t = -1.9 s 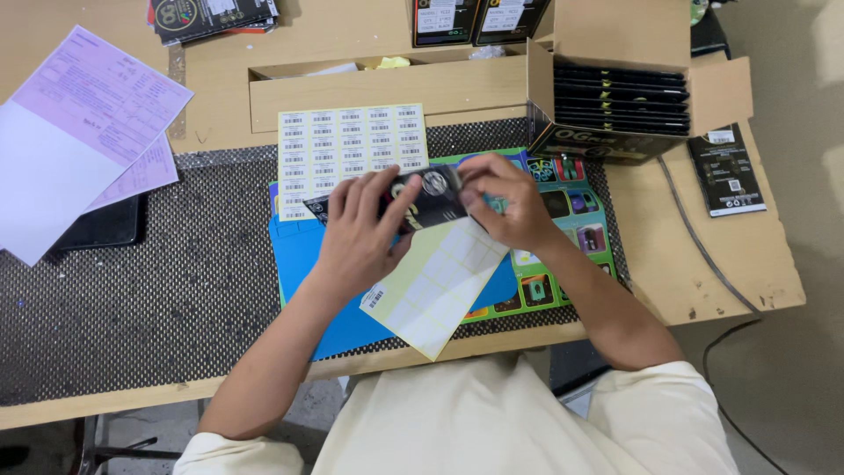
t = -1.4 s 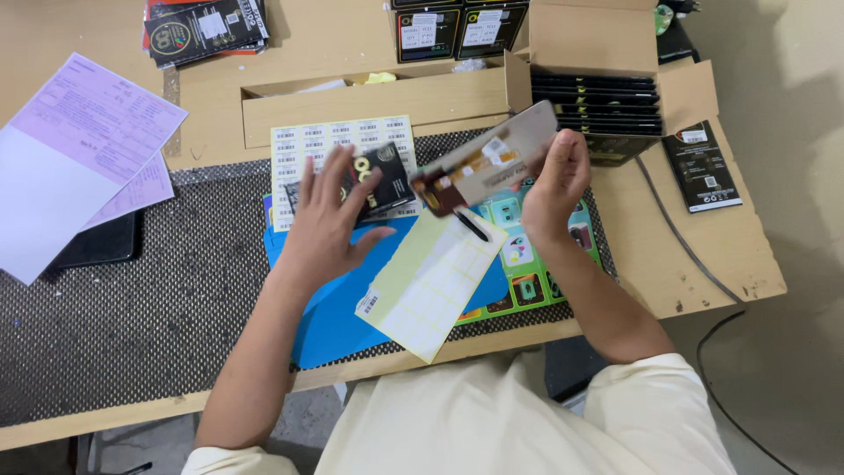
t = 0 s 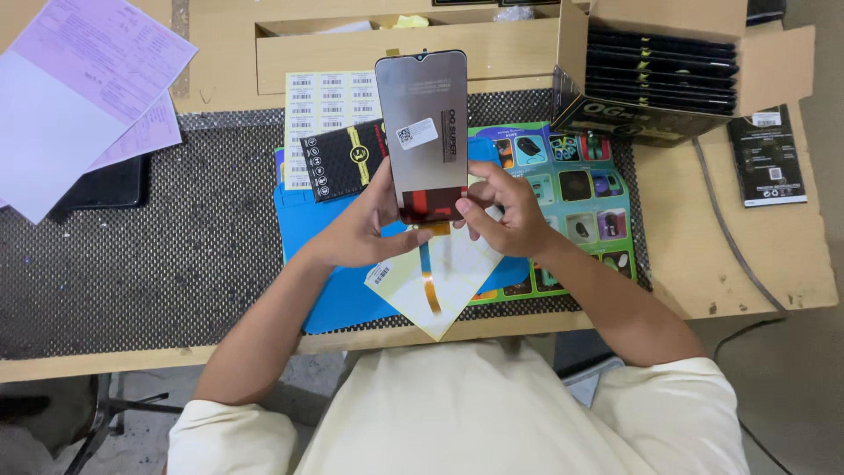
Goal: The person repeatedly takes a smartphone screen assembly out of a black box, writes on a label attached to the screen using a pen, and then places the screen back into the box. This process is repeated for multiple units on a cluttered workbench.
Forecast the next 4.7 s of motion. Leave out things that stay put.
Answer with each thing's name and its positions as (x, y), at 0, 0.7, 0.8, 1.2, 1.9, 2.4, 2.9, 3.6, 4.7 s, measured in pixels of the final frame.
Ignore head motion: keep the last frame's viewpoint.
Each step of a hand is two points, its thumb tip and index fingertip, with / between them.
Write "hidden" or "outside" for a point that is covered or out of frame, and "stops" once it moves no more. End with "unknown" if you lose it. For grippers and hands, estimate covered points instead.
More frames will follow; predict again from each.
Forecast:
smartphone screen assembly: (425, 136) (458, 115) (465, 116) (466, 116) (466, 123) (450, 130) (467, 118) (559, 67) (474, 109)
left hand: (433, 237)/(434, 148) (446, 214)/(451, 198) (447, 215)/(451, 214) (443, 220)/(454, 221) (432, 226)/(470, 234) (439, 232)/(453, 224) (446, 222)/(453, 214) (455, 234)/(453, 195) (451, 270)/(453, 258)
right hand: (463, 204)/(454, 171) (476, 189)/(471, 150) (479, 193)/(475, 155) (481, 195)/(476, 155) (490, 195)/(484, 158) (475, 199)/(468, 164) (477, 194)/(474, 155) (554, 136)/(558, 105) (490, 187)/(490, 157)

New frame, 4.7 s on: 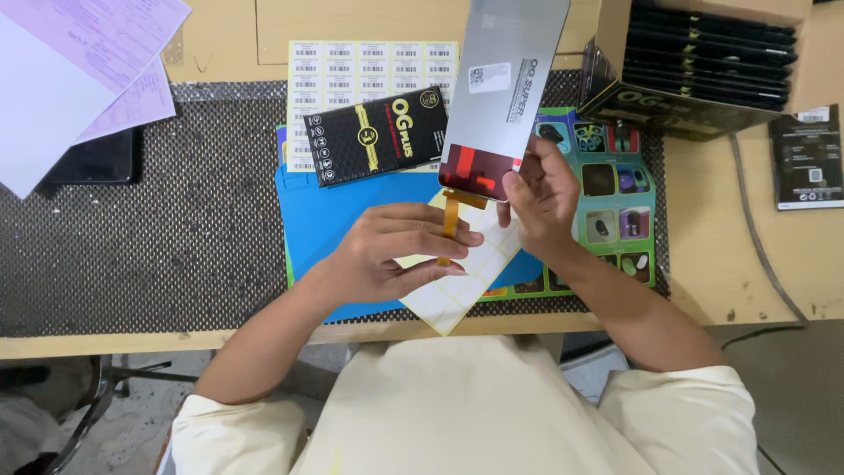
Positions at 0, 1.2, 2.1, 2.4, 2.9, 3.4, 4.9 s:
smartphone screen assembly: (501, 90) (446, 181) (444, 115) (468, 138) (417, 66) (427, 67) (474, 146)
clear printed protective film: hidden hidden (447, 113) (471, 137) (440, 161) (482, 166) (486, 143)
left hand: (467, 271)/(471, 259) (441, 211)/(448, 200) (393, 144)/(402, 129) (436, 196)/(435, 162) (394, 162)/(378, 116) (409, 182)/(376, 117) (431, 188)/(431, 126)
right hand: (511, 177)/(512, 143) (487, 194)/(448, 193) (534, 120)/(534, 107) (536, 115)/(545, 109) (497, 195)/(500, 187) (571, 144)/(584, 141) (567, 122)/(572, 129)

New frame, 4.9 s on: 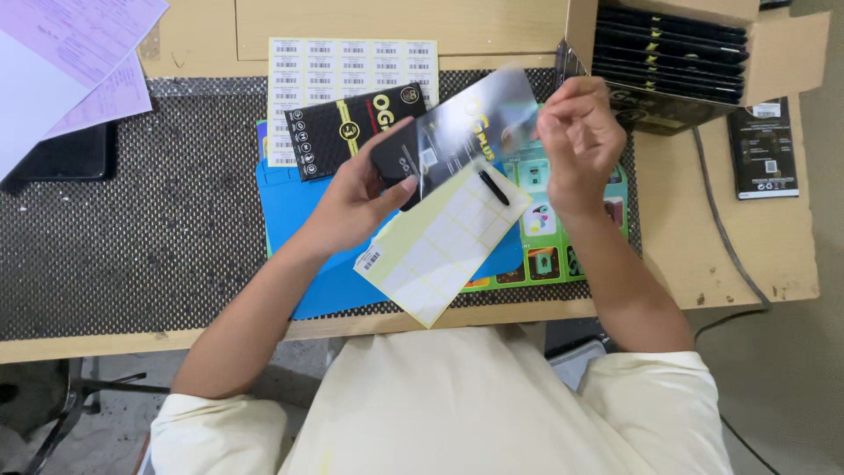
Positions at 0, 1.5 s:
left hand: (412, 180)/(411, 120) (376, 141)/(407, 159)

